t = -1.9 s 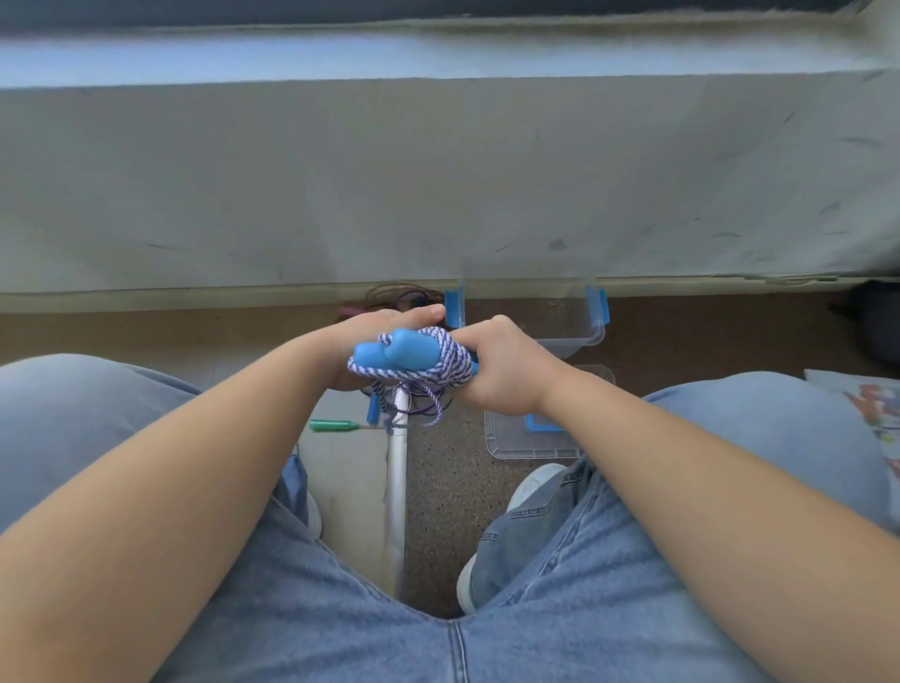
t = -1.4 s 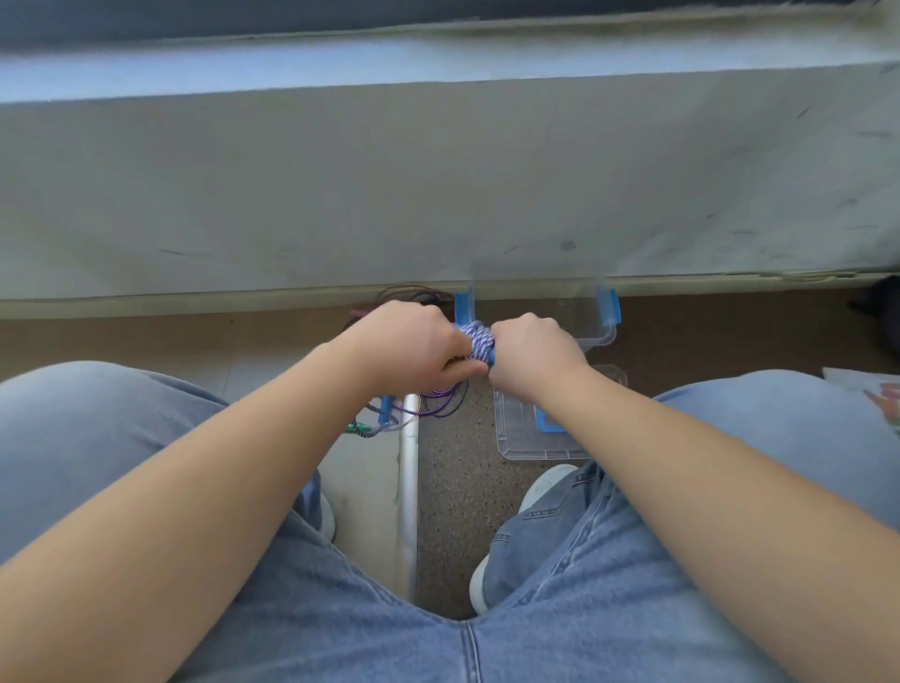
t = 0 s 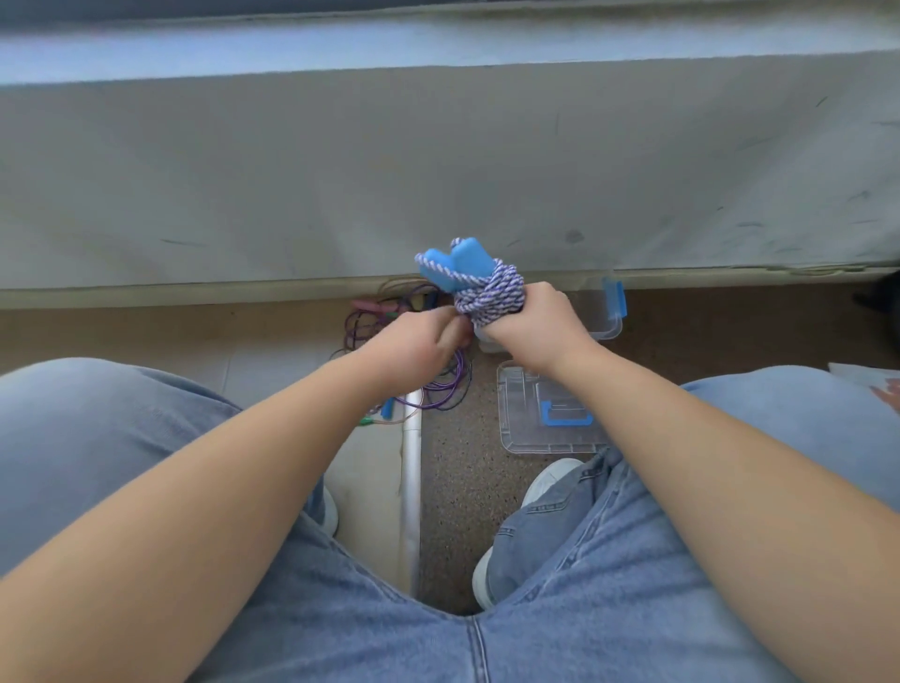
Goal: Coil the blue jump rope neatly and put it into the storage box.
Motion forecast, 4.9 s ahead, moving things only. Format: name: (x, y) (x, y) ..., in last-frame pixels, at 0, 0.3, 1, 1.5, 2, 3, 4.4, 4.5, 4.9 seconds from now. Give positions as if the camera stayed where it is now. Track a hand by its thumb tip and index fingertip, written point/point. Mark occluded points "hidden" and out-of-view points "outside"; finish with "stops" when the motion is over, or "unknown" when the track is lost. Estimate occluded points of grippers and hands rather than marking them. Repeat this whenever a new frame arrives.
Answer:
blue-handled striped jump rope: (487, 292) (483, 333) (464, 348) (444, 331) (472, 338) (455, 335) (472, 346) stops
left hand: (465, 317)/(457, 342) (483, 341)/(434, 340) (464, 306)/(456, 325) (423, 302)/(438, 318) (449, 310)/(449, 329) (451, 307)/(448, 316) (448, 298)/(447, 302) (445, 296)/(448, 297) (449, 302)/(453, 301)
right hand: (478, 315)/(496, 330) (491, 348)/(499, 347) (476, 354)/(472, 330) (452, 317)/(445, 323) (479, 295)/(487, 319) (478, 317)/(465, 305) (452, 316)/(466, 305) (450, 317)/(465, 304) (451, 331)/(461, 311)

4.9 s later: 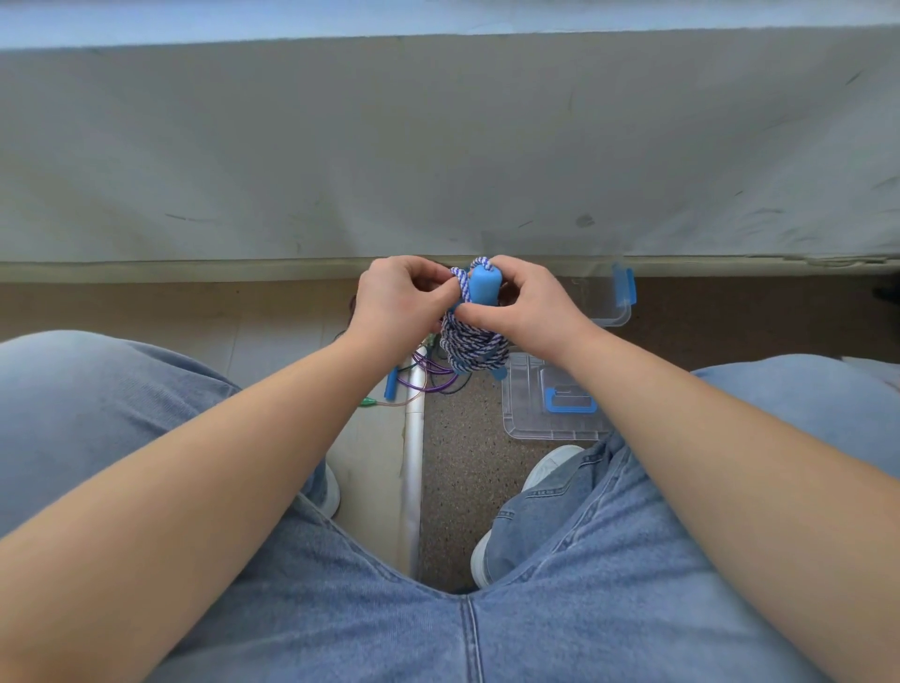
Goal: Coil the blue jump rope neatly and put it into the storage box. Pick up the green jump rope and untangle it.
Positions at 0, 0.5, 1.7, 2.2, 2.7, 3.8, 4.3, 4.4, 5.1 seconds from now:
blue-handled striped jump rope: (474, 332) (483, 337) (494, 325) (492, 342) (514, 294) (522, 286) stops
green-handled jump rope: (370, 403) (370, 403) (370, 403) (370, 403) (370, 403) (406, 295) (421, 283) (431, 291) (446, 299)
left hand: (453, 282)/(458, 281) (459, 285)/(460, 285) (472, 303)/(464, 319) (454, 272)/(454, 280) (478, 283)/(479, 289) (383, 319)/(381, 319) (357, 392)/(365, 385) (356, 393)/(362, 388) (356, 333)/(364, 349)
right hand: (455, 312)/(466, 291) (458, 317)/(468, 296) (516, 337)/(506, 310) (475, 302)/(509, 281) (529, 264)/(537, 266) (415, 299)/(419, 288) (428, 296)/(426, 300) (429, 295)/(426, 296) (456, 311)/(458, 314)

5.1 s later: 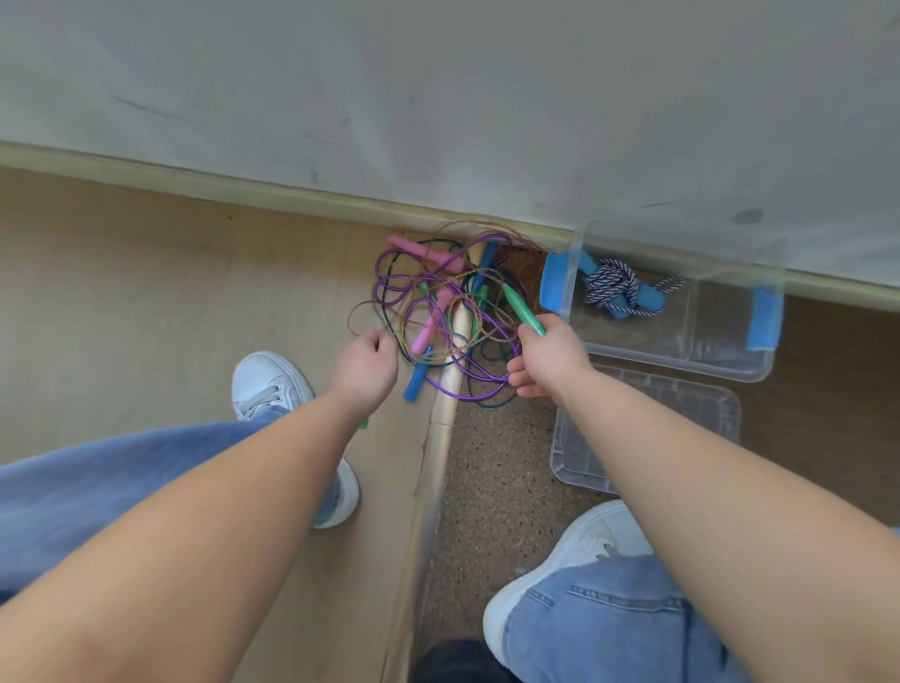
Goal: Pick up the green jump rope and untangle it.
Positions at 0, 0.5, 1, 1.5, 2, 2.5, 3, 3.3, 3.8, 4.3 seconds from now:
green-handled jump rope: (517, 307) (447, 326) (443, 325) (447, 328) (490, 358) (638, 486) hidden outside outside (754, 658)
left hand: (383, 334)/(391, 354) (389, 345)/(406, 333) (384, 352)/(394, 338) (397, 347)/(412, 344) (458, 325)/(466, 320) (556, 342)/(549, 364) (603, 317)/(588, 452) (653, 461)/(620, 441) (661, 466)/(572, 509) (681, 537)/(583, 503)
right hand: (526, 323)/(525, 321) (499, 323)/(499, 279) (491, 311)/(495, 280) (487, 310)/(502, 310) (471, 330)/(463, 328) (562, 414)/(552, 427) (707, 493)/(678, 535) (677, 419)/(674, 433) (589, 550)/(609, 567) (641, 485)/(646, 482)

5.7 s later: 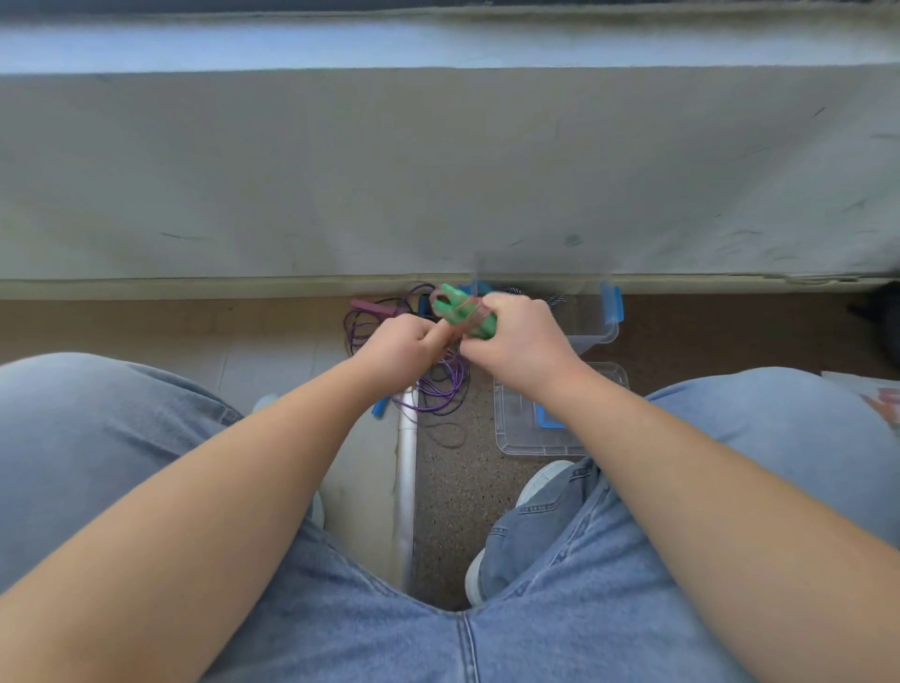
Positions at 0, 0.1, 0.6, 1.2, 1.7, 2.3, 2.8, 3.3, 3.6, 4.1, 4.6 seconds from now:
green-handled jump rope: (467, 313) (482, 310) (442, 375) (451, 338) (445, 330) (440, 398) (441, 354) (472, 333) (445, 386) (488, 309) (445, 369)
left hand: (456, 321)/(427, 357) (465, 328)/(440, 361) (466, 314)/(423, 334) (432, 339)/(430, 361) (426, 348)/(428, 371) (472, 346)/(428, 353) (452, 304)/(436, 344) (469, 361)/(441, 376) (468, 334)/(423, 348) (468, 357)/(443, 382) (447, 315)/(405, 352)
right hand: (463, 341)/(472, 332) (477, 333)/(488, 299) (458, 393)/(465, 387) (451, 367)/(443, 302) (442, 359)/(437, 337) (459, 406)/(468, 398) (445, 374)/(444, 353) (479, 355)/(485, 346) (460, 403)/(468, 393) (491, 333)/(494, 320) (452, 395)/(456, 384)

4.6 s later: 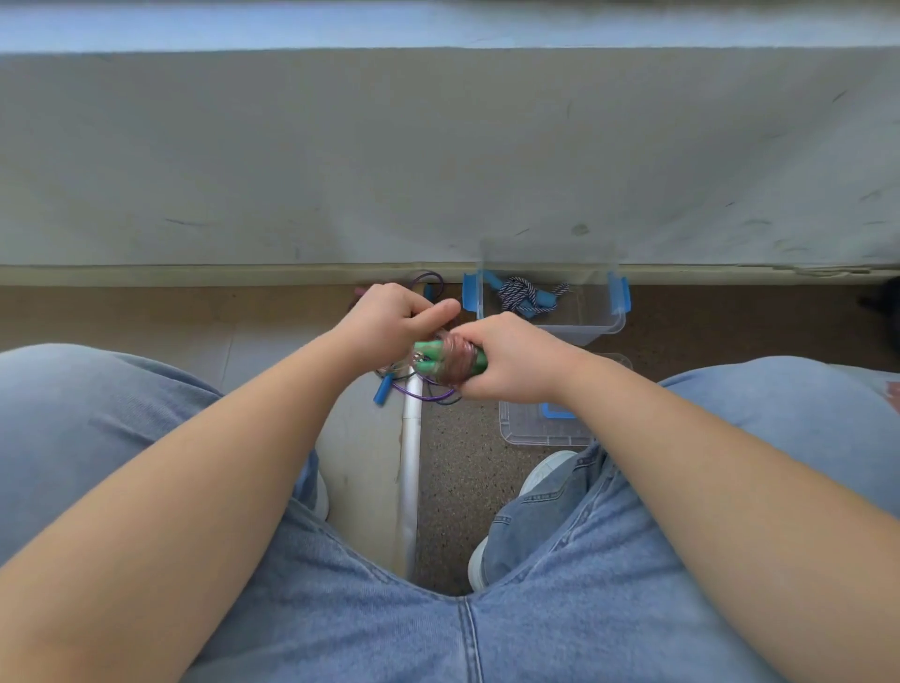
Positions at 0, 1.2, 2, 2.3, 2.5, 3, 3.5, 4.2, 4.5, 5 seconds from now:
green-handled jump rope: (451, 358) (443, 348) (482, 328) (477, 318) (472, 318) (472, 305) (460, 305) (475, 311) (495, 335) (494, 343)
left hand: (454, 303)/(411, 340) (442, 326)/(417, 351) (474, 329)/(457, 346) (474, 306)/(445, 299) (472, 303)/(451, 296) (458, 288)/(458, 293) (451, 297)/(458, 294) (463, 303)/(468, 301) (463, 316)/(475, 307) (467, 309)/(473, 313)
right hand: (459, 384)/(462, 372) (435, 378)/(453, 371) (486, 346)/(481, 320) (462, 342)/(464, 318) (439, 344)/(456, 317) (454, 311)/(456, 277) (457, 307)/(457, 288) (475, 311)/(469, 310) (480, 318)/(486, 300) (473, 319)/(471, 305)

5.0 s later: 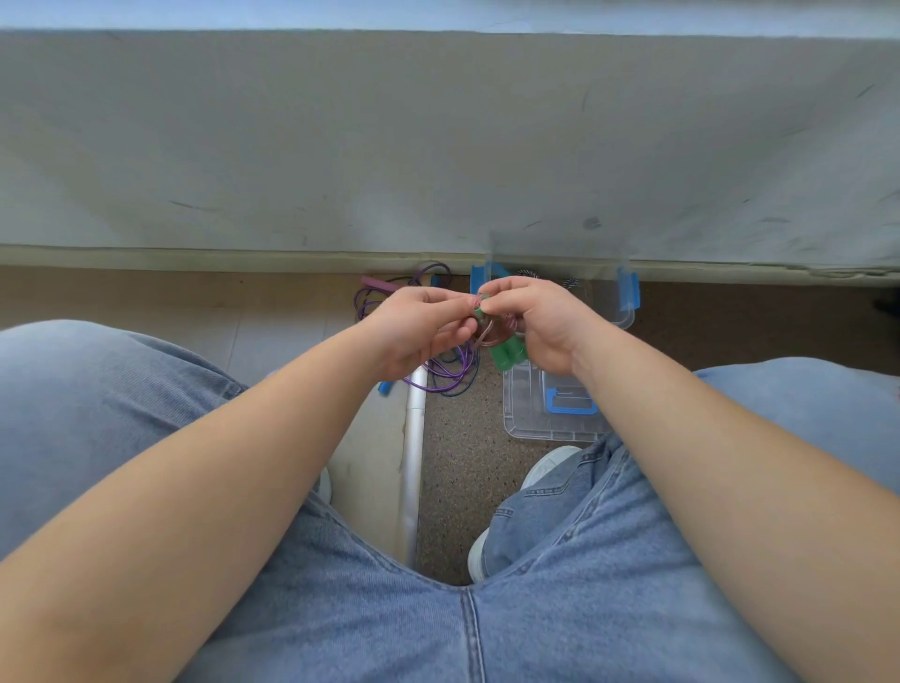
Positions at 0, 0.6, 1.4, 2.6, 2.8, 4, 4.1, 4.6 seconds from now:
green-handled jump rope: (502, 335) (481, 330) (503, 330) (488, 332) (489, 330) (529, 318) (532, 317) (503, 303)
left hand: (476, 300)/(482, 304) (459, 273)/(462, 294) (459, 302)/(458, 298) (454, 302)/(467, 307) (445, 299)/(462, 290) (485, 288)/(499, 279) (485, 296)/(500, 290) (452, 313)/(464, 311)
right hand: (482, 310)/(480, 296) (476, 297)/(466, 297) (481, 303)/(474, 291) (457, 337)/(460, 304) (465, 341)/(462, 308) (512, 293)/(529, 291) (519, 292)/(535, 293) (497, 308)/(495, 312)

